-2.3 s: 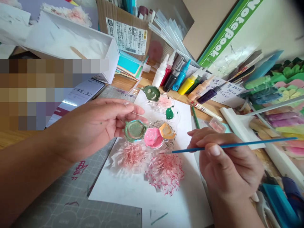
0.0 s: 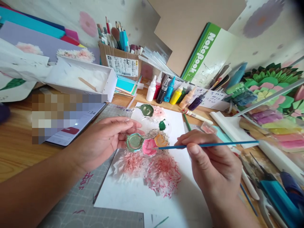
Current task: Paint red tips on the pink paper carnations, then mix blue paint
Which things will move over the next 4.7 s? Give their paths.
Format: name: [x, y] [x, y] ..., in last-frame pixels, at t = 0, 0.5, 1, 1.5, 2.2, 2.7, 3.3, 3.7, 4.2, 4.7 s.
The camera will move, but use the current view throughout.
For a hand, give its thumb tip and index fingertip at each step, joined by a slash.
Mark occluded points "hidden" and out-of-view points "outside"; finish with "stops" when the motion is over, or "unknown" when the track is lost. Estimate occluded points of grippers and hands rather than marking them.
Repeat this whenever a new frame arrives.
thin blue paintbrush: [203, 145] [220, 137] [194, 138] [193, 137] [194, 137] [194, 137] [195, 137] [196, 138] [196, 138] [192, 138]
right hand: [187, 146]/[184, 145] [216, 134]/[213, 138] [186, 136]/[183, 143] [184, 137]/[182, 142] [186, 137]/[183, 142] [185, 136]/[183, 142] [187, 135]/[184, 142] [188, 137]/[186, 143] [187, 136]/[185, 143] [186, 136]/[183, 143]

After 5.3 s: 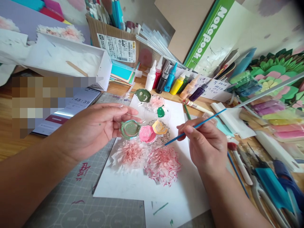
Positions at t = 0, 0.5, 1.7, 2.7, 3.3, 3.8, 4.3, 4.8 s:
thin blue paintbrush: [192, 129] [198, 127] [199, 126] [200, 128] [207, 132] [211, 129] [199, 124] [199, 124]
left hand: [131, 111]/[136, 111] [131, 109]/[136, 112] [126, 110]/[131, 110] [129, 109]/[134, 111] [129, 110]/[134, 112] [128, 110]/[134, 112] [126, 110]/[132, 112] [125, 109]/[130, 111]
right hand: [186, 127]/[183, 134] [191, 125]/[188, 132] [192, 124]/[190, 131] [192, 128]/[190, 134] [187, 137]/[184, 142] [196, 130]/[193, 137] [192, 122]/[188, 129] [194, 120]/[191, 126]

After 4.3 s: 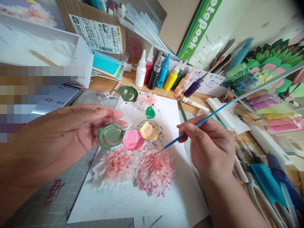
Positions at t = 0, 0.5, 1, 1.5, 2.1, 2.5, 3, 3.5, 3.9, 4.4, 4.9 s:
thin blue paintbrush: [196, 127] [195, 125] [187, 127] [193, 127] [234, 152] [217, 144] [227, 131] [194, 130] [195, 130] [205, 129] [202, 130]
left hand: [107, 111]/[116, 113] [107, 111]/[114, 112] [109, 110]/[119, 113] [108, 111]/[119, 113] [115, 114]/[119, 117] [113, 114]/[118, 117] [111, 110]/[117, 113] [112, 112]/[115, 112] stops
right hand: [187, 124]/[183, 132] [189, 121]/[187, 128] [179, 127]/[177, 132] [185, 124]/[183, 132] [200, 150]/[200, 149] [193, 144]/[190, 150] [214, 126]/[210, 133] [182, 129]/[179, 137] [183, 130]/[179, 138] [193, 129]/[189, 138] [188, 130]/[184, 139]

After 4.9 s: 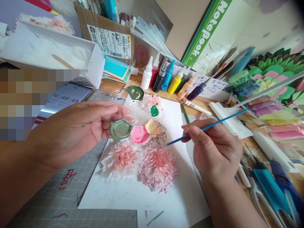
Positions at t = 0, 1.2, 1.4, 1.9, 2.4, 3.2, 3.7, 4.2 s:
thin blue paintbrush: [203, 129] [205, 131] [212, 130] [207, 128] [213, 127] [197, 136] [193, 136] [198, 135]
left hand: [121, 109]/[127, 110] [121, 110]/[126, 109] [120, 110]/[126, 109] [120, 108]/[126, 111] [117, 108]/[119, 109] [120, 109]/[124, 109] stops
right hand: [191, 128]/[187, 136] [190, 130]/[187, 140] [197, 129]/[192, 138] [195, 127]/[191, 137] [201, 124]/[196, 135] [181, 138]/[181, 142] [176, 137]/[176, 143] [180, 138]/[179, 141]

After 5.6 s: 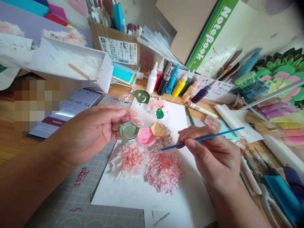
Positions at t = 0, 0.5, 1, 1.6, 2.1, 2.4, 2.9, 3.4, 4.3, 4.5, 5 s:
thin blue paintbrush: [199, 140] [196, 139] [195, 140] [198, 144] [198, 144] [202, 144] [204, 146] [213, 148] [237, 148] [225, 150] [226, 143]
right hand: [186, 142]/[183, 145] [184, 141]/[182, 143] [183, 142]/[180, 146] [182, 145]/[179, 149] [183, 146]/[181, 151] [185, 147]/[182, 151] [185, 148]/[182, 152] [191, 149]/[188, 154] [219, 149]/[210, 149] [200, 149]/[199, 150] [207, 142]/[206, 152]

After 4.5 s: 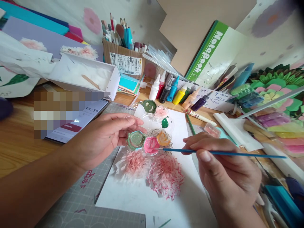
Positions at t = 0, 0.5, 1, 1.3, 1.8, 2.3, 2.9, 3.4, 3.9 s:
thin blue paintbrush: [219, 153] [221, 148] [208, 147] [207, 147] [207, 148] [204, 149] [204, 150] [206, 148] [257, 143]
left hand: [138, 120]/[140, 123] [137, 120]/[139, 120] [136, 119]/[139, 121] [135, 120]/[139, 120] [134, 120]/[137, 120] [135, 119]/[138, 119] [135, 119]/[139, 120] [137, 119]/[139, 119] [137, 118]/[137, 117]
right hand: [198, 153]/[197, 153] [204, 147]/[203, 156] [191, 148]/[190, 153] [189, 149]/[188, 153] [191, 148]/[189, 152] [188, 150]/[187, 154] [188, 150]/[186, 155] [191, 149]/[190, 153] [249, 135]/[249, 144]

